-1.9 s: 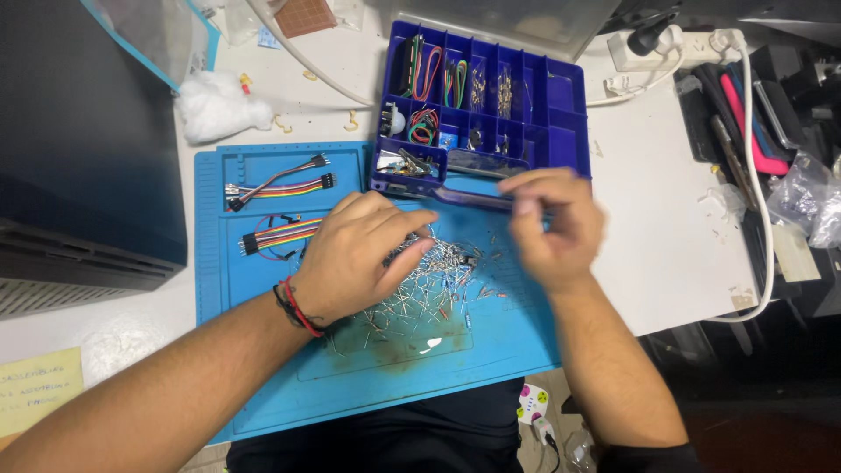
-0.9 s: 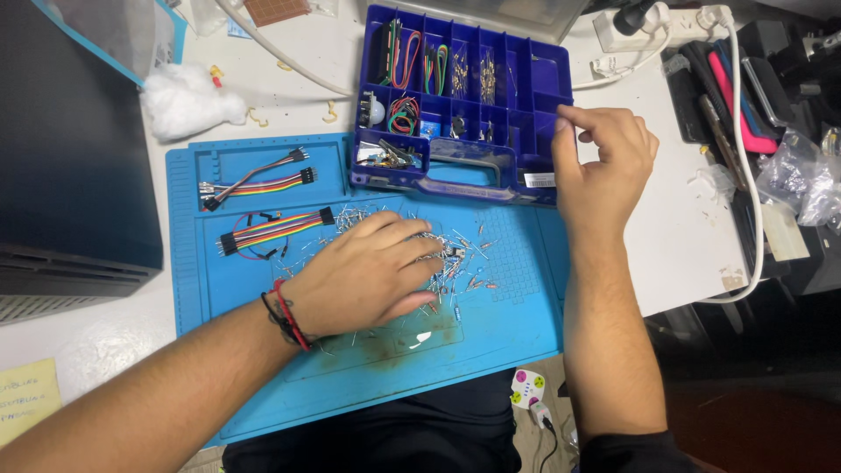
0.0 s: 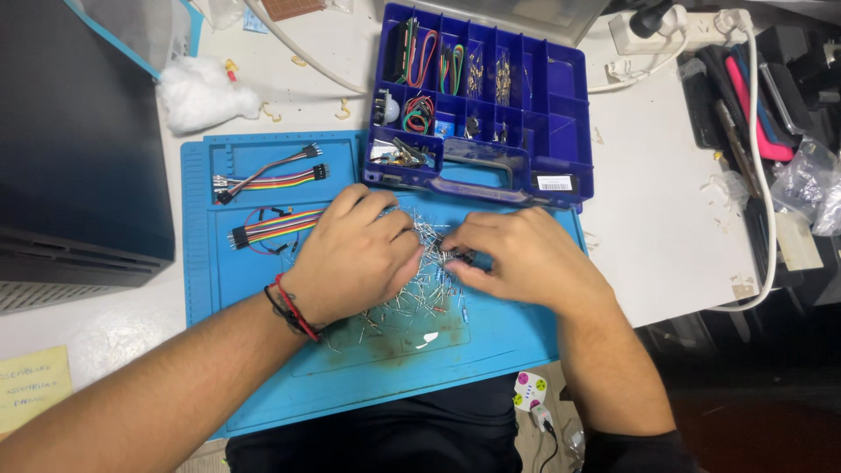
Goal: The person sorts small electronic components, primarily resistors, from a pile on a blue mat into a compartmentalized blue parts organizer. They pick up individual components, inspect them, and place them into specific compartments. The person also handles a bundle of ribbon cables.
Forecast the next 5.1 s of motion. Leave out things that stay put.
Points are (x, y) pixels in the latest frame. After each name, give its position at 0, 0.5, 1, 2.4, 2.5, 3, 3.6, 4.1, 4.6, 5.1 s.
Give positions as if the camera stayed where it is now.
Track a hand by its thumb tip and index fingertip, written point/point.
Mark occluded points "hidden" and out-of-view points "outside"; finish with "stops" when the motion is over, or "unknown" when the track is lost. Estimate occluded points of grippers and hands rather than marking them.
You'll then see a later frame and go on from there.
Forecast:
small dark metal component: hidden hidden hidden hidden hidden (446, 241) (437, 238) (544, 133) hidden hidden
left hand: (424, 251)/(405, 244) (435, 280)/(412, 272) (427, 268)/(426, 250) (430, 264)/(429, 250) (433, 269)/(429, 251) (434, 262)/(432, 239) (430, 247)/(429, 235) (397, 233)/(425, 220) (398, 238)/(413, 226) (414, 251)/(418, 239)
right hand: (451, 262)/(460, 253) (470, 248)/(464, 239) (460, 250)/(453, 249) (471, 248)/(447, 245) (464, 246)/(451, 246) (459, 246)/(455, 240) (443, 237)/(437, 237) (551, 133)/(549, 128) (442, 238)/(448, 242) (462, 245)/(454, 241)

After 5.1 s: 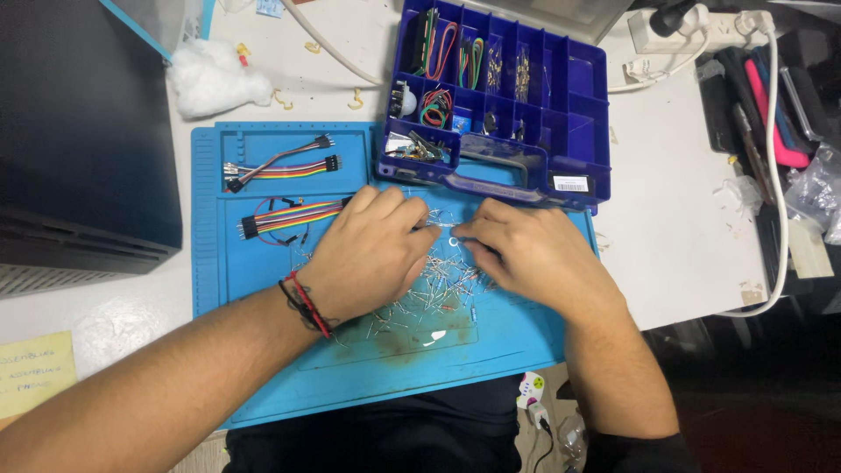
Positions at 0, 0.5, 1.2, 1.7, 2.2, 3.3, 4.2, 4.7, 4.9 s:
left hand: (425, 247)/(429, 234) (424, 235)/(417, 237) (428, 229)/(417, 235) (436, 236)/(416, 238) (439, 240)/(422, 239) (437, 225)/(444, 218) (419, 212)/(431, 203) (450, 262)/(460, 250) (465, 290)/(471, 268)
right hand: (474, 242)/(466, 237) (463, 235)/(465, 237) (463, 250)/(469, 245) (458, 257)/(466, 247) (462, 255)/(468, 249) (520, 106)/(518, 87) (468, 171)/(472, 172) (523, 114)/(529, 91) (512, 128)/(519, 103)

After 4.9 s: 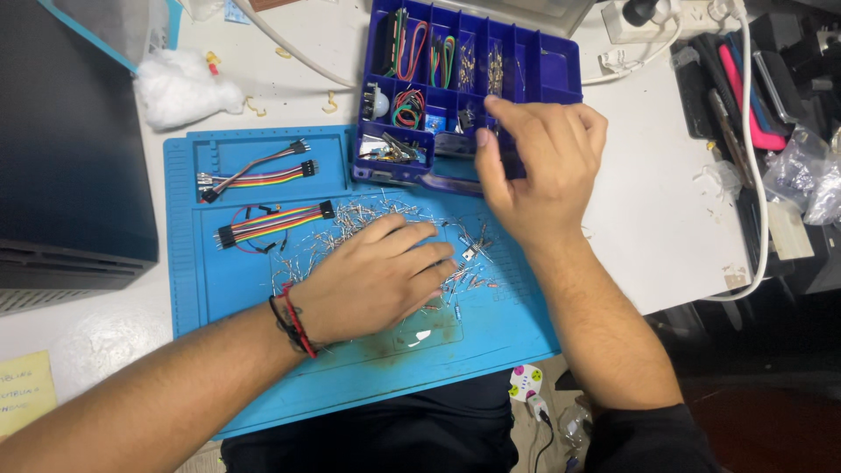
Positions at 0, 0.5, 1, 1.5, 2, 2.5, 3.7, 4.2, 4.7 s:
left hand: (445, 288)/(450, 266) (412, 245)/(416, 245) (440, 304)/(432, 280) (425, 279)/(431, 265) (347, 196)/(378, 214) (324, 178)/(347, 191) (416, 268)/(435, 251) (393, 234)/(417, 226) (396, 239)/(416, 230)
right hand: (481, 125)/(485, 99) (477, 151)/(472, 128) (471, 161)/(464, 149) (482, 171)/(481, 139) (452, 293)/(457, 290) (453, 270)/(457, 270) (488, 155)/(484, 137) (455, 249)/(464, 254) (459, 253)/(463, 257)

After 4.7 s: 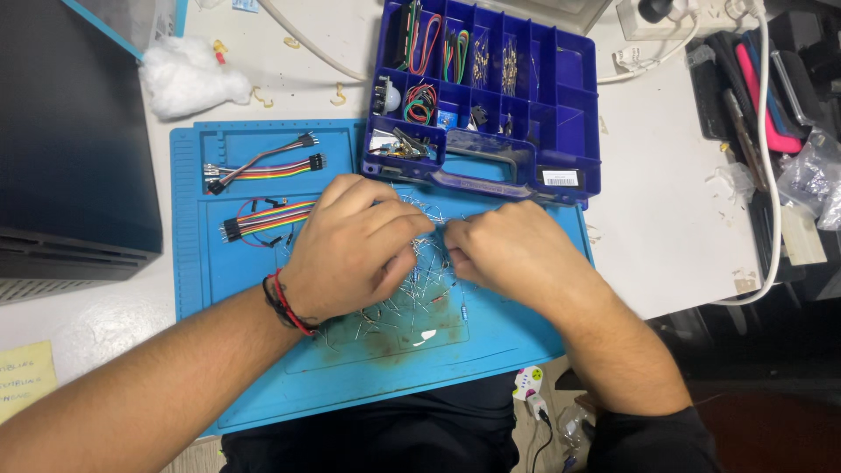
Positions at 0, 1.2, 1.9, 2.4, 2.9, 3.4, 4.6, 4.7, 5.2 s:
small black transistor: (453, 223) (453, 223) (453, 223) (453, 223) (453, 223) (453, 223) (451, 225) (450, 225) (504, 161)
left hand: (405, 237)/(426, 228) (399, 252)/(391, 245) (397, 247)/(390, 244) (422, 270)/(427, 255) (438, 337)/(405, 308) (434, 311)/(406, 298) stops
right hand: (467, 252)/(471, 256) (425, 224)/(427, 226) (487, 141)/(493, 136) (488, 110)/(496, 111) (477, 140)/(488, 141) (457, 297)/(466, 294) (456, 230)/(468, 234) (457, 229)/(467, 231) (512, 155)/(521, 159)

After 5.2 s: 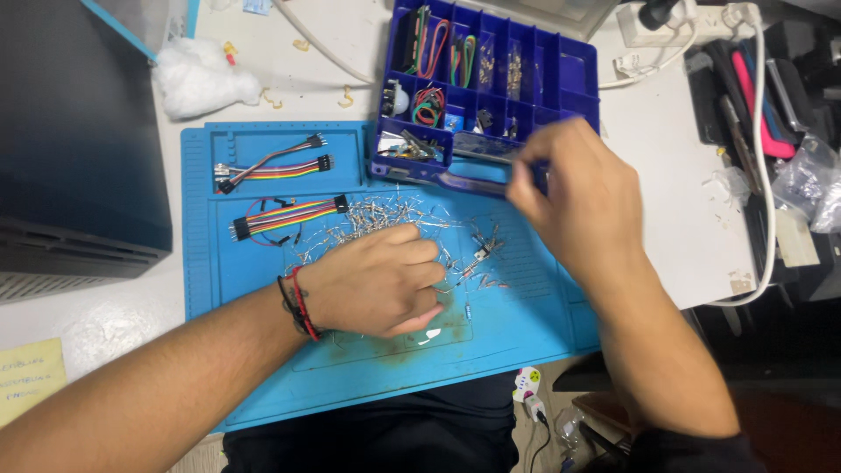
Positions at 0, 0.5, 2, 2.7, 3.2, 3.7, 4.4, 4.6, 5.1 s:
left hand: (441, 306)/(406, 295) (445, 283)/(412, 278) (443, 302)/(426, 286) (446, 292)/(423, 280) (445, 284)/(414, 278) (445, 282)/(413, 277) (446, 280)/(415, 277) (445, 282)/(417, 278) (449, 289)/(409, 278)
right hand: (517, 157)/(526, 160) (492, 115)/(487, 114) (471, 262)/(472, 259) (466, 261)/(458, 251) (460, 266)/(461, 260) (465, 268)/(469, 267) (470, 234)/(474, 230) (513, 154)/(517, 158) (516, 114)/(515, 113)

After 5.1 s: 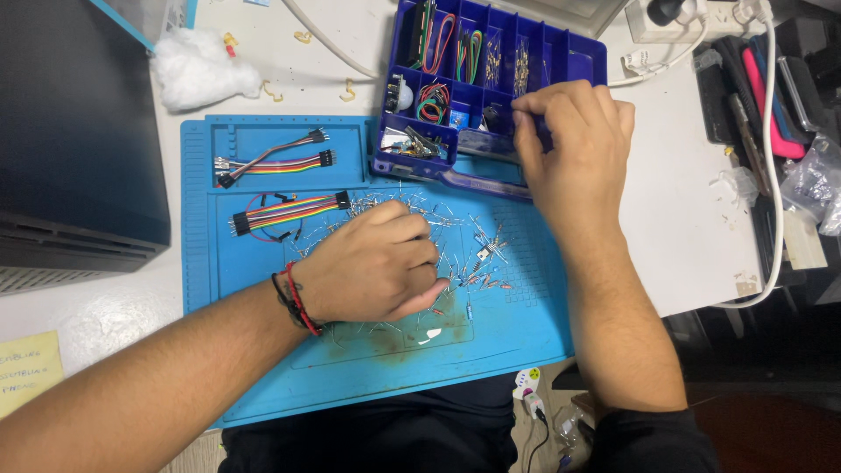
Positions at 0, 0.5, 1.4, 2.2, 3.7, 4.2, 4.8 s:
small black component: (477, 267) (477, 267) (485, 218) hidden hidden hidden hidden
left hand: (451, 288)/(410, 277) (446, 279)/(413, 276) (447, 277)/(412, 275) (449, 283)/(410, 277) (452, 297)/(438, 269) (458, 282)/(439, 277) (453, 278)/(444, 276)
right hand: (521, 110)/(521, 109) (469, 240)/(463, 238) (479, 211)/(489, 209) (533, 116)/(527, 98) (468, 284)/(468, 284) (461, 292)/(471, 271) (469, 279)/(470, 279)

